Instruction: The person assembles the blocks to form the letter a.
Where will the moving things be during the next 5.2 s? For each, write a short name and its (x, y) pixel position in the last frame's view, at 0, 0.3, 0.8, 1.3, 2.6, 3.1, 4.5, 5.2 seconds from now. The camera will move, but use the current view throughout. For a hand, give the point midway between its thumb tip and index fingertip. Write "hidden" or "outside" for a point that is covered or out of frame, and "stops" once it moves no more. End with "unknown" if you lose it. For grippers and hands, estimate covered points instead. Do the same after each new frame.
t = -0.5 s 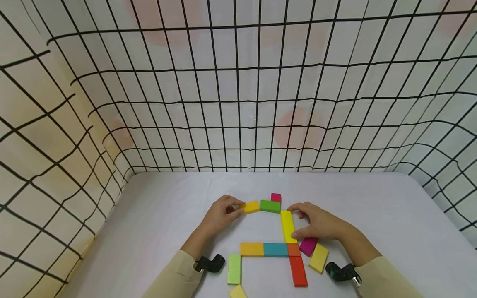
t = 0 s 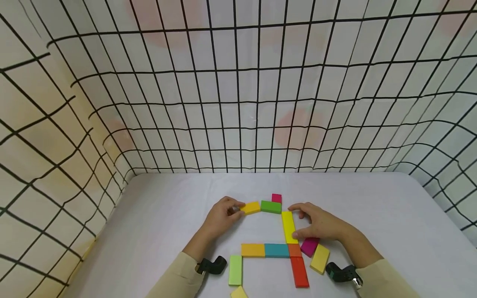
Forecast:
purple rectangular block: (309, 247) (309, 247) (309, 247) (312, 246) (317, 240) (306, 242) hidden hidden
right hand: (292, 222) (293, 219) (300, 224) (316, 239) (327, 243) (314, 248) outside outside

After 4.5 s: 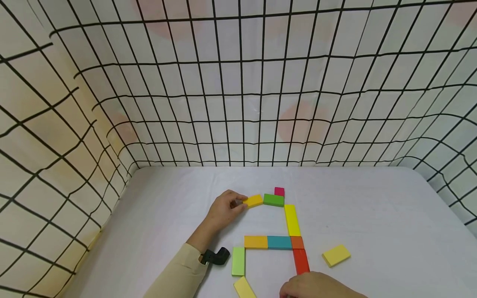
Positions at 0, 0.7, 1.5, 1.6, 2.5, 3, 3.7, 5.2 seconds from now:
small pink square block: (279, 191) (279, 191) (279, 191) (279, 191) (279, 191) (279, 191) (287, 190) (293, 274)
right hand: outside outside outside outside (287, 255) (286, 191) (289, 192) (293, 278)

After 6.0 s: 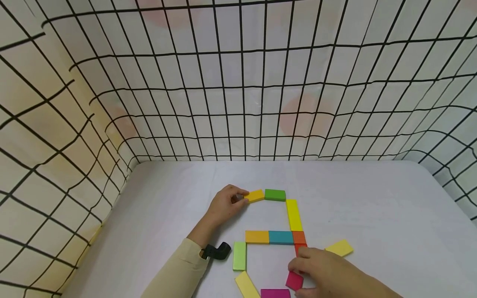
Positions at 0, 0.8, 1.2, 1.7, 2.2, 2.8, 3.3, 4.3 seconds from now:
pale yellow rectangular block: (340, 248) (340, 248) (340, 248) (340, 248) (339, 250) (335, 267) (321, 296) (318, 292)
right hand: (297, 285) (299, 283) (298, 283) (304, 272) (339, 252) (336, 274) outside outside

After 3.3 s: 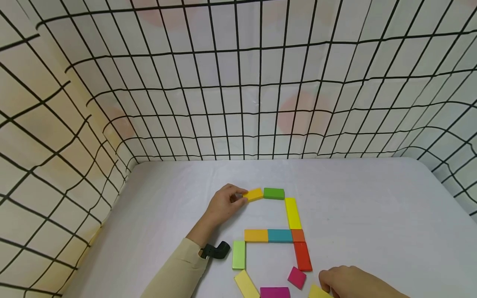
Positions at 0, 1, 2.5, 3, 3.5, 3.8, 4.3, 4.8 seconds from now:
right hand: outside (321, 297) (275, 295) (258, 295) (263, 291) (261, 294) (263, 293) (256, 288)

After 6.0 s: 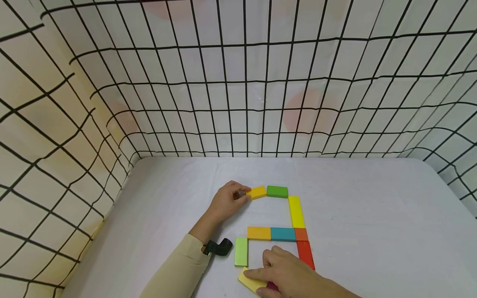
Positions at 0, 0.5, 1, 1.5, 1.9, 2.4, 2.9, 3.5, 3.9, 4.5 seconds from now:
right hand: (252, 283) (259, 274) (303, 257) (299, 278) (298, 281) (307, 275) (327, 292) (326, 286) (308, 213) (284, 191)

